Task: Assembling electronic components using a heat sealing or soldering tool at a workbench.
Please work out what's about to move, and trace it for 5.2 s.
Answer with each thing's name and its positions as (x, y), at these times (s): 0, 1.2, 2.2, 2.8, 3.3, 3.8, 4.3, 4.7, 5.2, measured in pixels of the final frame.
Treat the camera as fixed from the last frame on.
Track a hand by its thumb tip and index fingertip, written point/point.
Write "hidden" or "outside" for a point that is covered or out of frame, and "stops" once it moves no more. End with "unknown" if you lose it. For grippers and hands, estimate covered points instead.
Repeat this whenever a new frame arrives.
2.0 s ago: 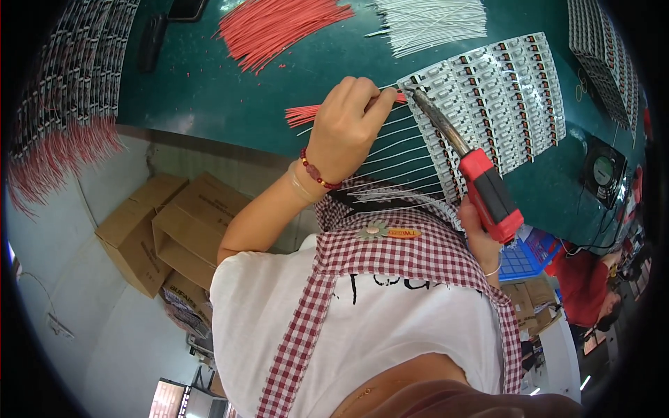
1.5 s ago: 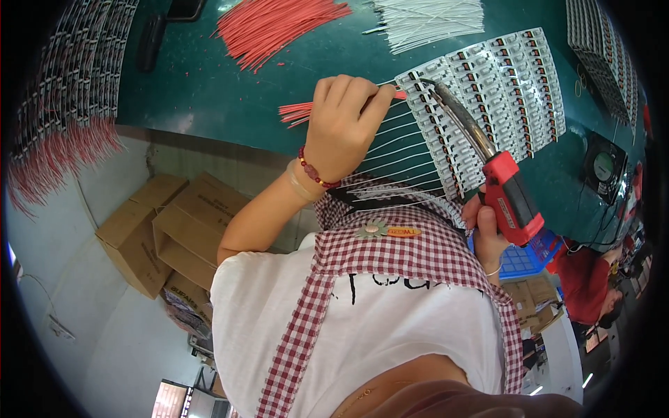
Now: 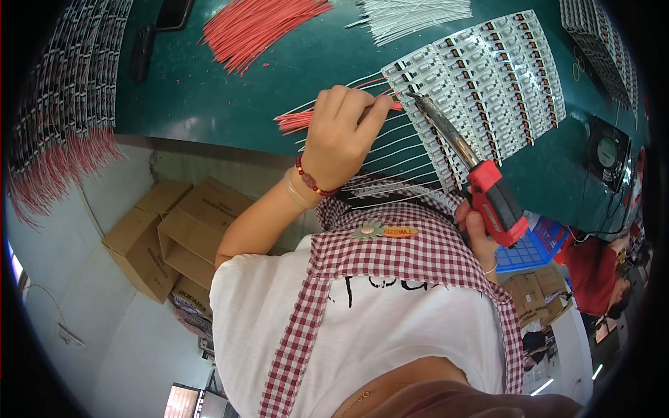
small bunch of red wires: (311, 117) hidden (317, 130) (314, 130) (320, 134) (319, 136) (318, 138) (316, 139) (323, 140)

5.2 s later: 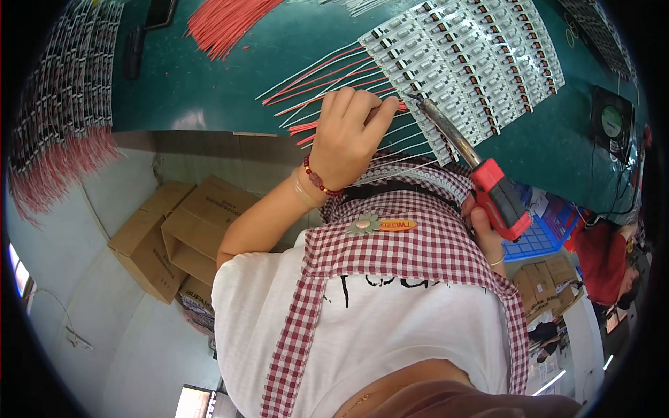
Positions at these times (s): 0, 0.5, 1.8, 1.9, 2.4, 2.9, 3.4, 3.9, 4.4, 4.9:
right hand: (463, 207)/(467, 192) (464, 207)/(467, 195) (458, 207)/(462, 198) (465, 206)/(470, 197) (457, 205)/(462, 194) (460, 208)/(463, 194) (470, 209)/(469, 194) (483, 218)/(480, 183) (473, 216)/(472, 188) (460, 212)/(462, 201)

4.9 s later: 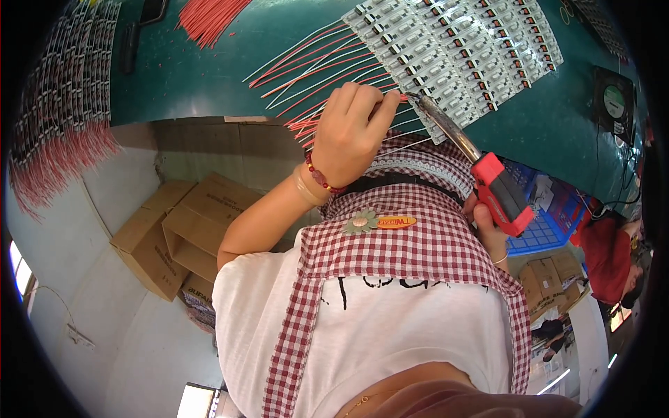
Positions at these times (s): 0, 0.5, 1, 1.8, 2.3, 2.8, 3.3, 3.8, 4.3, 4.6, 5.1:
red and black soldering gun: (498, 187) (495, 191) (505, 193) (498, 197) (503, 200) (500, 204) (502, 203) (502, 204) stops
small bunch of red wires: (315, 123) (314, 124) (312, 123) (317, 130) (318, 132) (323, 131) stops
left hand: (385, 114)/(393, 94) (380, 111)/(395, 91) (380, 108)/(391, 93) (384, 120)/(402, 102) (383, 117)/(400, 100) (386, 128)/(405, 109) (383, 126)/(403, 107) (391, 128)/(399, 106) (388, 129)/(406, 113) (388, 130)/(407, 114) unknown
right hand: (465, 206)/(467, 194) (461, 203)/(466, 191) (469, 210)/(471, 199) (466, 212)/(469, 199) (471, 215)/(471, 205) (469, 218)/(469, 211) (473, 217)/(473, 209) (468, 214)/(472, 209) (471, 220)/(472, 216) (466, 219)/(469, 216) (467, 216)/(469, 211)

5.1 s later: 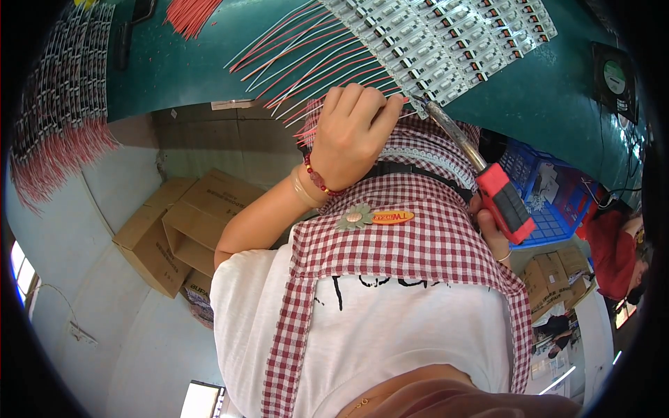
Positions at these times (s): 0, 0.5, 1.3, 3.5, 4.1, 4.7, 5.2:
small bunch of red wires: (314, 125) (313, 124) (310, 108) (305, 110) (306, 126) (312, 125) (313, 125)
right hand: (470, 208)/(472, 202) (475, 210)/(476, 201) (470, 209)/(473, 200) (462, 202)/(468, 190) (473, 214)/(472, 195) (457, 199)/(466, 194) (465, 212)/(466, 206)

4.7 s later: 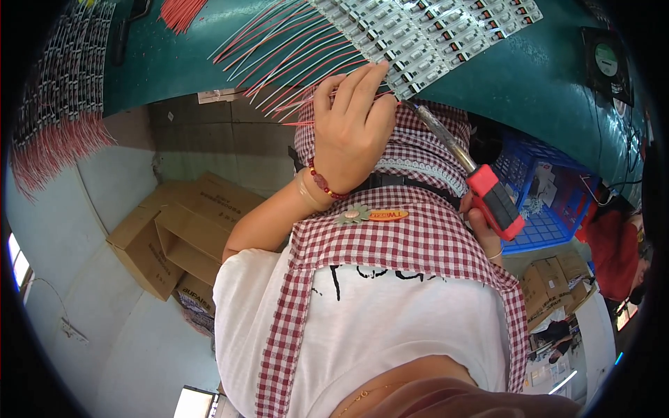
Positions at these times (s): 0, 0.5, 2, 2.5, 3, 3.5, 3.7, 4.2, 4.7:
red and black soldering gun: (491, 196) (496, 199) (549, 87) (549, 96) (546, 101) (584, 116) (574, 89) (534, 84) (522, 96)
small bunch of white wires: hidden hidden hidden outside outside outside (241, 31) (271, 39) (271, 38)
white circuit board panel: (422, 9) (422, 9) (422, 5) (423, 1) (418, 6) (459, 26) stops
left hand: (384, 104)/(386, 101) (385, 105)/(387, 100) outside outside outside outside (310, 11)/outside (347, 26)/outside (348, 25)/outside
right hand: (455, 201)/(464, 197) (464, 212)/(464, 208) (558, 102)/(519, 68) (552, 114)/(513, 80) (544, 116)/(511, 74) (582, 138)/(546, 93) (585, 125)/(537, 78) (514, 112)/(499, 89) (489, 132)/(491, 113)

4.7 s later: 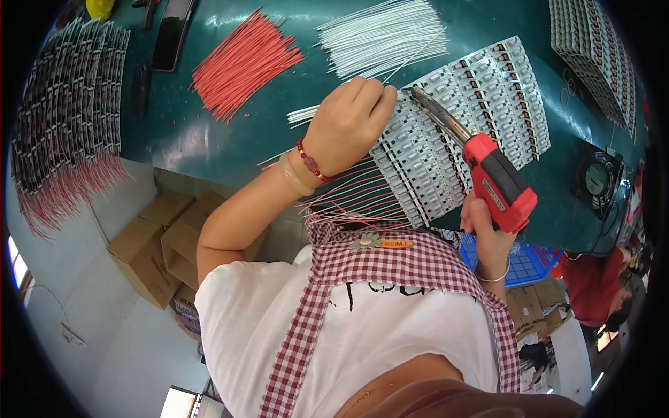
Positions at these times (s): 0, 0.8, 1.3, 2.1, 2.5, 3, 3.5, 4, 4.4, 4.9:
red and black soldering gun: (494, 176) (500, 181) (505, 182) (501, 178) (501, 182) (505, 180) (524, 185) (592, 296) (590, 271) (502, 190)
small bunch of white wires: (317, 112) (321, 121) (323, 121) (320, 119) (322, 120) (322, 115) (320, 113) (333, 113) (276, 87) (319, 131)
left hand: (377, 111)/(394, 89) (380, 117)/(398, 96) (382, 116)/(400, 95) (383, 114)/(398, 95) (386, 115)/(400, 97) (382, 114)/(397, 96) (380, 112)/(395, 94) (367, 109)/(381, 96) (305, 72)/(311, 62) (378, 123)/(392, 107)
right hand: (466, 200)/(469, 186) (471, 205)/(471, 199) (475, 204)/(474, 195) (470, 204)/(471, 197) (466, 207)/(471, 195) (484, 203)/(480, 176) (503, 206)/(494, 175) (588, 295)/(595, 270) (590, 258)/(589, 244) (484, 210)/(476, 185)

